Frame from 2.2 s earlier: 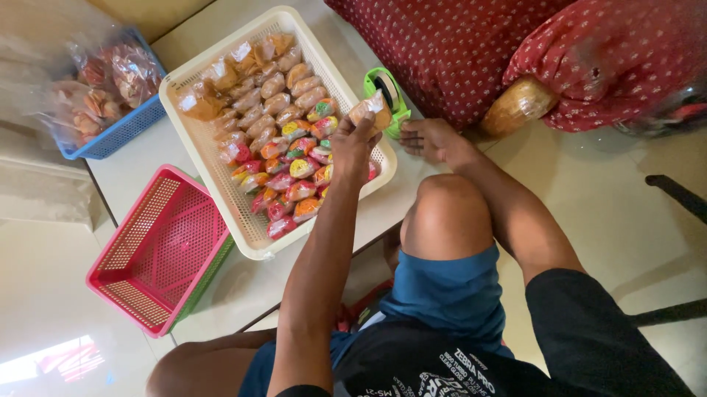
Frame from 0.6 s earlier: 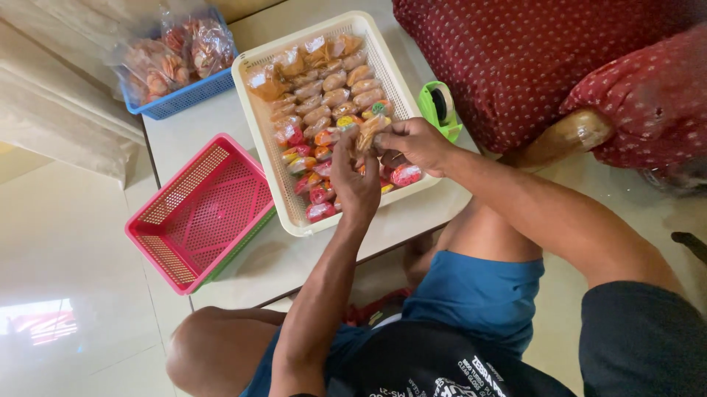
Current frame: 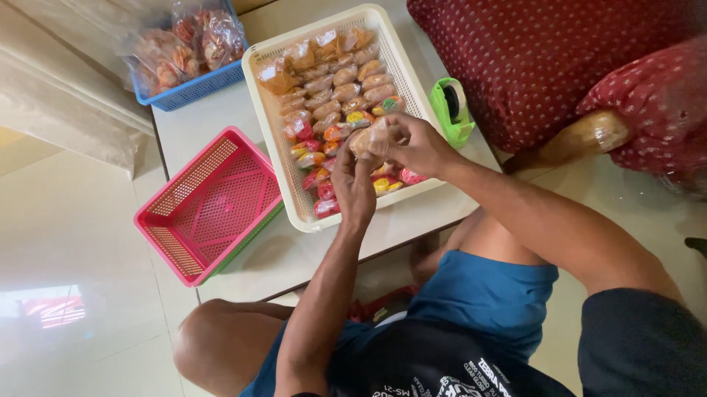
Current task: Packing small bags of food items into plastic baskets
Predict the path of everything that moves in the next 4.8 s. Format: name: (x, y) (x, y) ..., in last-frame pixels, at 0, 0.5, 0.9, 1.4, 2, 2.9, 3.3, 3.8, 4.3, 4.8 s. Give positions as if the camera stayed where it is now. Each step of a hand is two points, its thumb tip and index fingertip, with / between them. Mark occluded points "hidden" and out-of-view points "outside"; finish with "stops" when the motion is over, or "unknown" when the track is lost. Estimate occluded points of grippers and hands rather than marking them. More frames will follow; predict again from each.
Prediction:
small clear bag of tan crackers: (371, 141) (383, 154) (354, 122) (313, 78) (297, 56) stops
pink plastic basket nested in a green one: (210, 206) (210, 206) (210, 206) (210, 206) (210, 206) (215, 202) (224, 211) (233, 216) (224, 216) (224, 216)
left hand: (366, 151)/(359, 129) (374, 166)/(373, 155) (348, 133)/(336, 118) (303, 89)/(299, 74) (311, 72)/(304, 58) (181, 231)/(141, 230) (166, 238)/(146, 218) (160, 203)/(135, 187) (279, 182)/(273, 165) (243, 161)/(236, 174)
right hand: (367, 146)/(378, 132) (385, 157)/(385, 143) (352, 127)/(359, 113) (311, 78)/(314, 69) (299, 56)/(307, 55) (237, 153)/(215, 125) (234, 149)/(222, 133) (251, 142)/(231, 126) (256, 132)/(248, 110) (245, 119)/(239, 105)

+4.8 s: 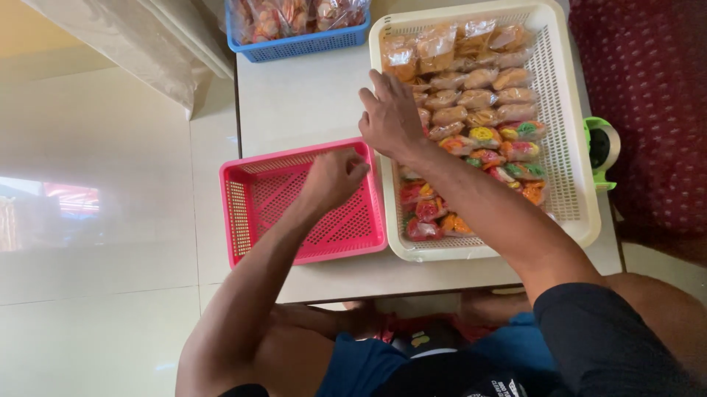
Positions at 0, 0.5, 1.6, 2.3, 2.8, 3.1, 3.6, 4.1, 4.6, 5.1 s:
blue plastic basket of snack bags: (298, 20) (298, 22) (288, 59) (286, 98) (288, 94) (287, 97) (259, 81) (270, 172) (296, 223) (297, 224)
left hand: (360, 167)/(353, 183) (291, 67)/(286, 51) (281, 115)/(277, 108) (263, 151)/(265, 154) (231, 111)/(224, 116) (229, 113)/(224, 116) (189, 114)/(193, 112) (205, 204)/(205, 196) (230, 249)/(226, 238) (239, 248)/(228, 241)
right hand: (369, 113)/(366, 94) (347, 62)/(328, 33) (330, 119)/(329, 103) (335, 134)/(337, 131) (332, 91)/(355, 70) (337, 91)/(355, 72) (329, 77)/(351, 48) (352, 174)/(350, 147) (358, 232)/(370, 190) (344, 239)/(364, 199)

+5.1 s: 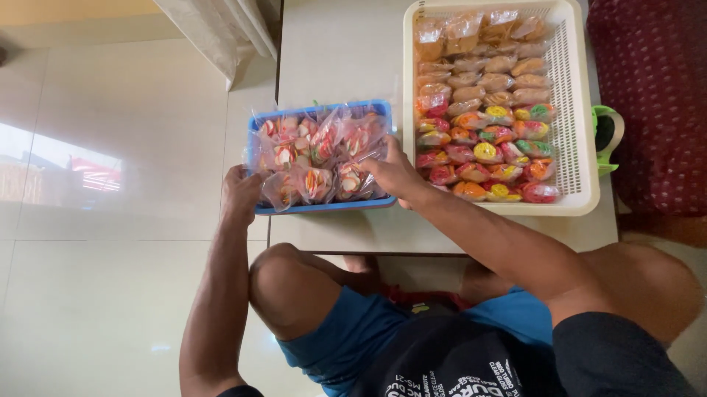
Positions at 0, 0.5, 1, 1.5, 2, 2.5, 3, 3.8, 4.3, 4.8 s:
blue plastic basket of snack bags: (320, 157) (318, 149) (321, 134) (334, 122) (355, 108) (363, 115) stops
left hand: (267, 174)/(258, 169) (262, 174)/(255, 169) (275, 149)/(282, 163) (318, 167)/(329, 172) (372, 159)/(382, 162) (381, 191)/(389, 186) (446, 171)/(446, 157) (422, 190)/(421, 184) (386, 86)/(387, 83) (375, 100)/(379, 96)
right hand: (361, 166)/(381, 140) (353, 150)/(374, 122) (348, 105)/(360, 87) (342, 75)/(347, 58) (350, 60)/(351, 57) (432, 25)/(430, 9) (578, 113)/(582, 94) (579, 163)/(593, 152) (494, 96)/(493, 105) (421, 94)/(396, 85)

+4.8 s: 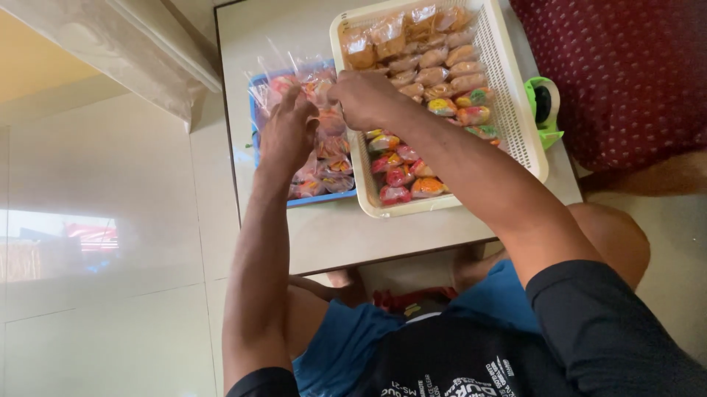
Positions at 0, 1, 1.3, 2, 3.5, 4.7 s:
small clear bag of round color-rimmed crackers: (330, 119) (382, 117) (391, 130) (401, 141) (414, 132) (397, 155)
left hand: (311, 123)/(314, 118) (394, 101)/(375, 105) (418, 93)/(384, 62) (404, 112)/(410, 115) (376, 92)/(366, 99) (389, 115)/(392, 119)
right hand: (352, 109)/(329, 105) (409, 144)/(388, 81) (397, 139)/(385, 119) (430, 107)/(422, 139) (444, 106)/(448, 142) (417, 129)/(416, 126)

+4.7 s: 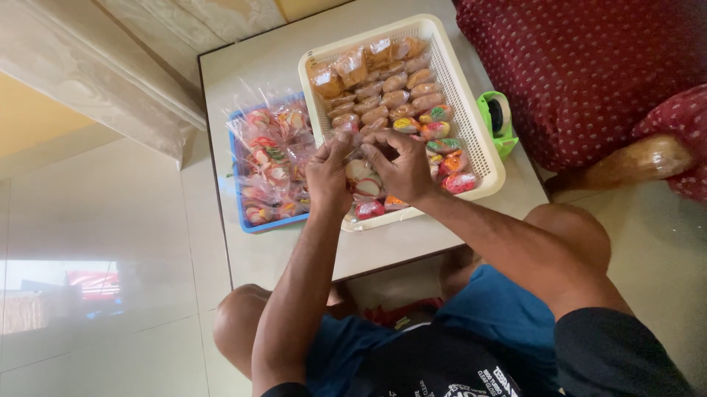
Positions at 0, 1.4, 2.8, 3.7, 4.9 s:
left hand: (344, 135)/(348, 139) (362, 148)/(361, 143) (369, 154)/(363, 145) (360, 156)/(355, 144) (363, 149)/(372, 143)
right hand: (364, 144)/(362, 142) (374, 140)/(374, 140) (364, 148)/(361, 145) (374, 154)/(364, 140) (379, 158)/(367, 152)

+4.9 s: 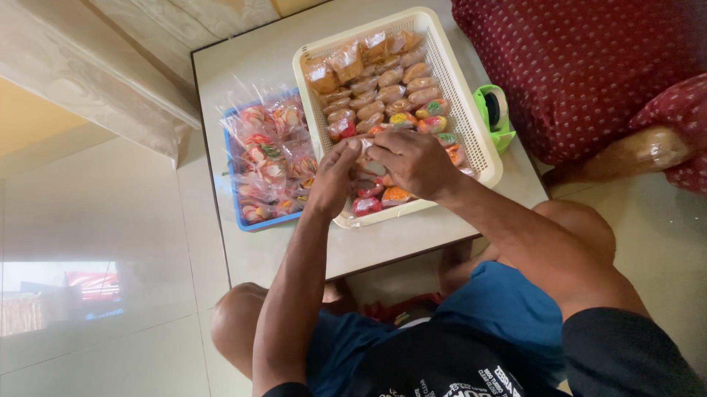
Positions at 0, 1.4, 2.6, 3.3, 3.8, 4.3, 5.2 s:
small clear bag of round color-rimmed crackers: (370, 161) (367, 144) (375, 138) (460, 127) (462, 140) stops
left hand: (358, 144)/(368, 138) (364, 143)/(359, 125) (368, 143)/(364, 130) (458, 127)/(459, 127) (463, 140)/(457, 135) (463, 142)/(457, 136) (460, 147)/(456, 141)
right hand: (375, 152)/(362, 147) (375, 127)/(379, 140) (400, 94)/(396, 100) (527, 118)/(512, 125) (504, 132)/(501, 133) (506, 132)/(509, 134) (498, 143)/(496, 148)

